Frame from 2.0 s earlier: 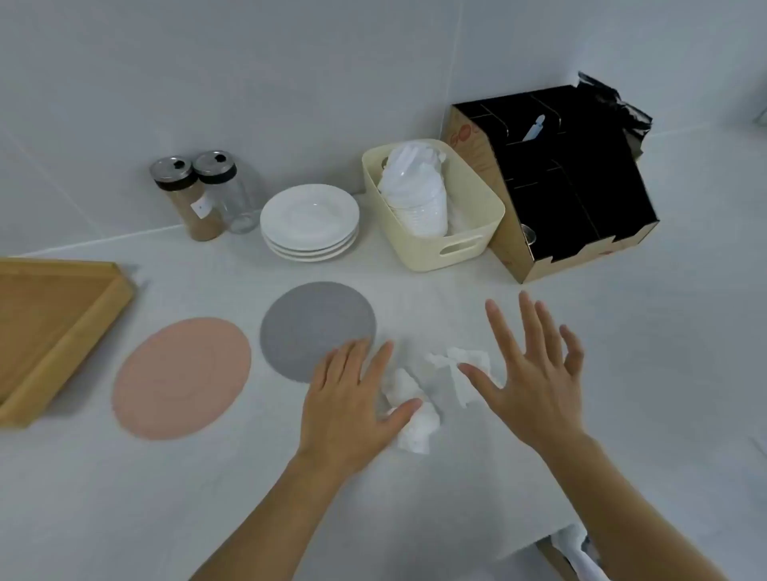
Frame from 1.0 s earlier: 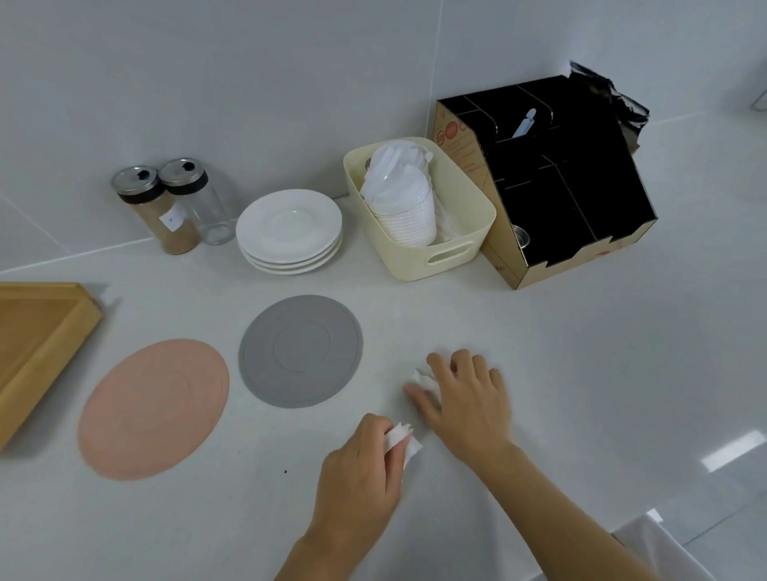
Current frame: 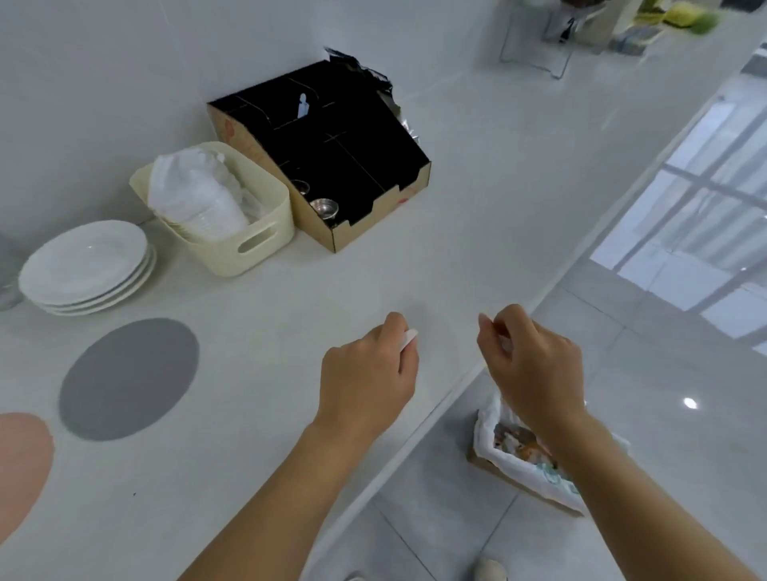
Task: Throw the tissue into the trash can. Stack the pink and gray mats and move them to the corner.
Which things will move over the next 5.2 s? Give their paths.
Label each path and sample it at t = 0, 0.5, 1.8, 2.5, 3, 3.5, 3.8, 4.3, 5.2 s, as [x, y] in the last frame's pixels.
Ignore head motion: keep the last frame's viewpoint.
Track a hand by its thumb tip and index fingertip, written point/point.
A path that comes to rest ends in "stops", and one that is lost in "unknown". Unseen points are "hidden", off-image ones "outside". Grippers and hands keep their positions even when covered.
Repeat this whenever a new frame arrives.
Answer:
crumpled white tissue: [409, 338] [618, 353] [516, 447] [516, 447] [516, 447] hidden hidden hidden hidden
crumpled white tissue: [505, 344] outside [584, 446] hidden hidden hidden hidden hidden hidden
left hand: [406, 333]/[394, 346] [654, 347]/[635, 358] [560, 432]/[544, 405] [685, 387]/[648, 347] [649, 341]/[591, 294] [319, 380]/[241, 305] outside outside outside
right hand: [485, 317]/[501, 342] [754, 359]/[762, 387] [583, 442]/[599, 433] [746, 396]/outside [745, 356]/outside [478, 367]/[516, 253] [124, 459]/[169, 292] outside [69, 357]/[70, 280]

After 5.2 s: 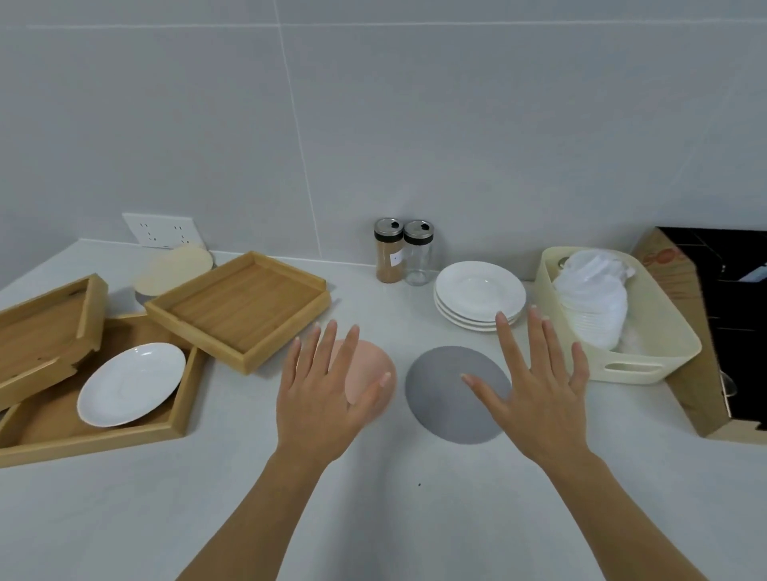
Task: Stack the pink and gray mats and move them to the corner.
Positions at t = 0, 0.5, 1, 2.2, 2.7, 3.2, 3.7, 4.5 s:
round gray mat: [458, 394] [458, 394] [458, 396] [349, 382] [351, 388] [348, 385] [346, 387] [222, 288]
round pink mat: [367, 379] [367, 379] [367, 379] [367, 379] [367, 379] [327, 344] [309, 348] [178, 268]
left hand: [380, 371]/[352, 337] [433, 384]/[394, 363] [431, 402]/[402, 370] [311, 377]/[306, 378] [328, 388]/[310, 377] [318, 382]/[310, 374] [304, 382]/[308, 365] [183, 288]/[179, 279]
right hand: [471, 369]/[503, 317] [484, 397]/[513, 382] [481, 393]/[514, 382] [374, 371]/[391, 348] [377, 381]/[398, 356] [374, 384]/[389, 360] [378, 378]/[379, 360] [261, 275]/[261, 252]

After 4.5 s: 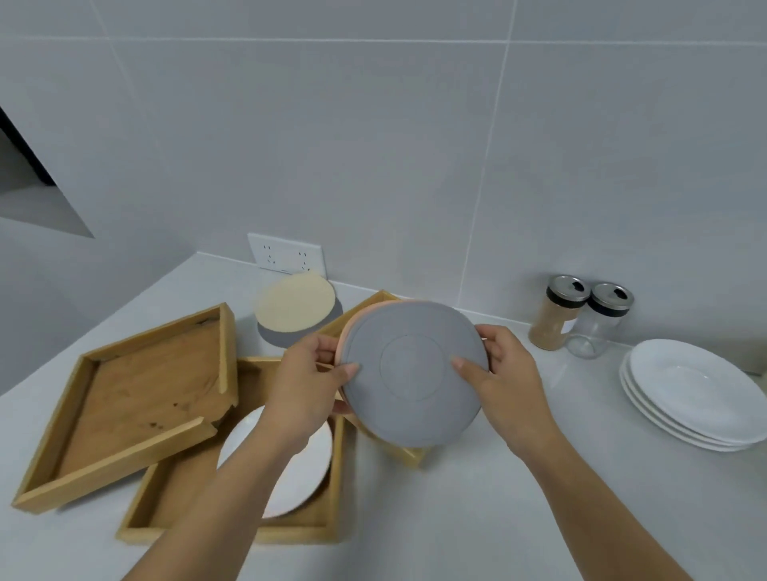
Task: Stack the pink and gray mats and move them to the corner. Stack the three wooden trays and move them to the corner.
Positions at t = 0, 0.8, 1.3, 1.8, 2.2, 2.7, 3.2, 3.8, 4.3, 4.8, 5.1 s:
round gray mat: [413, 373] [283, 272] [292, 300] [296, 311] stops
round pink mat: [348, 331] [243, 242] [266, 276] [279, 283] [267, 295] stops
stained wooden tray: [138, 401] [138, 401] [138, 401] [138, 401] [138, 401] [138, 401] [138, 401] [138, 401] [138, 401] [138, 401] [155, 396]
left hand: [354, 358]/[351, 347] [243, 258]/[241, 253] [261, 290]/[257, 287] [265, 300]/[257, 294] [257, 272]/[248, 251] [194, 243]/[184, 211] [121, 268]/[105, 222] [53, 244]/[62, 210] [74, 265]/[91, 230] [132, 323]/[136, 312] [137, 340]/[130, 348]
right hand: [451, 355]/[463, 330] [316, 262]/[323, 249] [317, 288]/[325, 282] [326, 300]/[338, 293] [286, 284]/[316, 250] [241, 252]/[268, 194] [179, 274]/[211, 202] [135, 266]/[163, 205] [156, 301]/[185, 251] [166, 403]/[217, 396] [164, 420]/[226, 410]

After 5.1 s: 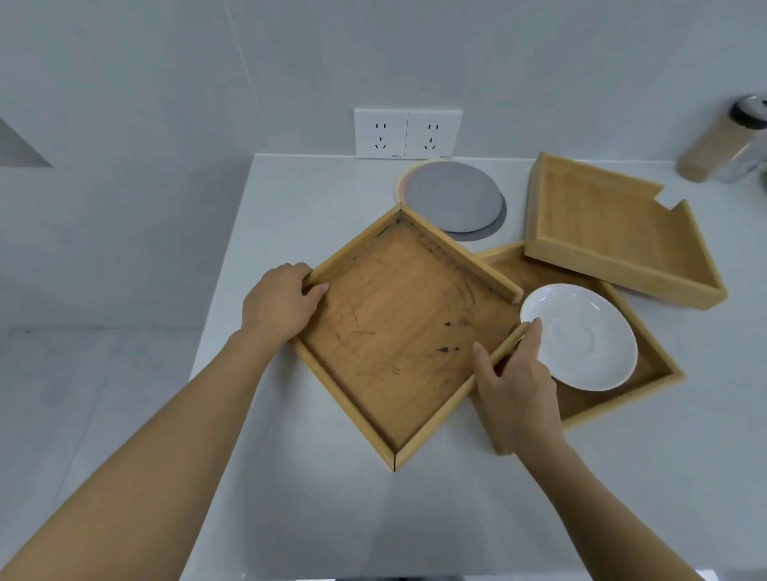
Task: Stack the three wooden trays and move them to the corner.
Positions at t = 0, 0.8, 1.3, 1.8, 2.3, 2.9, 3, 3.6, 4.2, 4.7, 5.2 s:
stained wooden tray: [404, 328] [331, 238] [304, 216] stops
light wooden tray: [618, 229] [618, 229] [618, 229] [618, 229] [618, 229] [618, 229] [618, 229] [618, 229] [618, 229] [600, 232] [529, 185]
left hand: [324, 277]/[311, 290] [223, 237]/[223, 260] [213, 218]/[214, 239] [224, 218]/[225, 238] [228, 201]/[204, 216] [334, 151]/[284, 137] [365, 146]/[314, 126] [573, 147]/[519, 115] [566, 191]/[528, 180] [536, 194]/[530, 202] [445, 165]/[446, 175]
right hand: [477, 343]/[537, 312] [403, 232]/[414, 225] [374, 205]/[383, 207] [374, 210]/[382, 209] [368, 194]/[394, 183] [478, 166]/[520, 113] [510, 162]/[559, 107] [710, 186]/outside [690, 229]/[733, 210] [687, 253]/[688, 266] [609, 200]/[619, 213]

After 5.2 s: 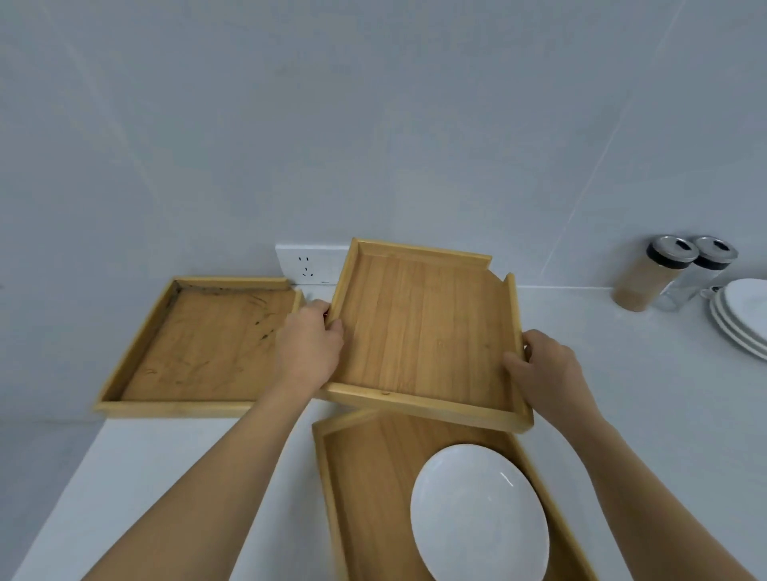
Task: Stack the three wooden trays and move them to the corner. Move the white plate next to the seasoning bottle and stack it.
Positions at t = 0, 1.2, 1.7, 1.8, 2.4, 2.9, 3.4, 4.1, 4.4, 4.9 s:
light wooden tray: [425, 332] [205, 335] stops
white plate: [479, 517] [479, 517] [479, 517] [479, 517] [479, 517] [479, 517] [479, 517] [473, 522] [470, 520] [515, 461]
left hand: [332, 314]/[334, 324] [122, 328]/[124, 336] [125, 313]/[108, 307] [126, 305]/[104, 294] [282, 332]/[264, 276] [454, 403]/[434, 330] [465, 460]/[439, 386] [431, 471]/[426, 470] [425, 465]/[424, 468] [453, 417]/[453, 432]
right hand: [507, 351]/[519, 367] [269, 344]/[283, 354] [270, 328]/[307, 320] [273, 322]/[315, 297] [400, 349]/[455, 289] [604, 466]/[703, 415] [613, 522]/[696, 475] [565, 532]/[625, 503] [569, 536]/[608, 525] [581, 489]/[562, 495]

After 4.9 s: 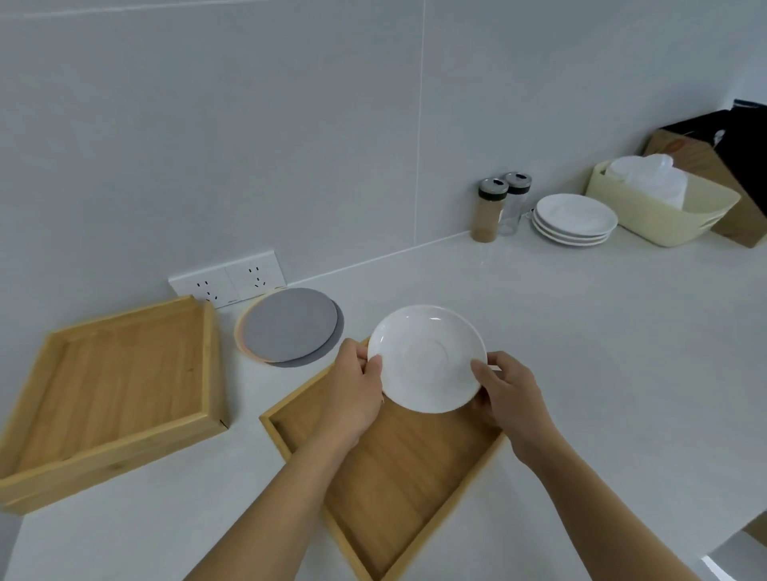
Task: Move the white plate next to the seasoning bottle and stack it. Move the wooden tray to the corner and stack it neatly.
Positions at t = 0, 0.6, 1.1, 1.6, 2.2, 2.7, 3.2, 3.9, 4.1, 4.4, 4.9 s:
wooden tray: [383, 455] [383, 455] [383, 455] [383, 455] [383, 455] [383, 455] [383, 455] [383, 455] [383, 455] [390, 440] [354, 395]
white plate: [427, 358] [574, 246] [590, 208] [575, 212] stops
left hand: [375, 350]/[378, 360] [536, 232]/[530, 243] [559, 216]/[560, 210] [548, 212]/[541, 212] [570, 177]/[556, 183] [521, 158]/[493, 138] [390, 236]/[342, 204] [282, 407]/[239, 393] [285, 430]/[267, 439] [318, 465]/[289, 466] [253, 428]/[252, 438]
right hand: [475, 359]/[466, 369] [613, 260]/[605, 268] [622, 225]/[621, 229] [604, 217]/[607, 222] [619, 181]/[632, 179] [587, 162]/[619, 114] [469, 230]/[497, 168] [423, 347]/[442, 288] [439, 370]/[461, 341] [452, 392]/[473, 397] [439, 352]/[461, 364]

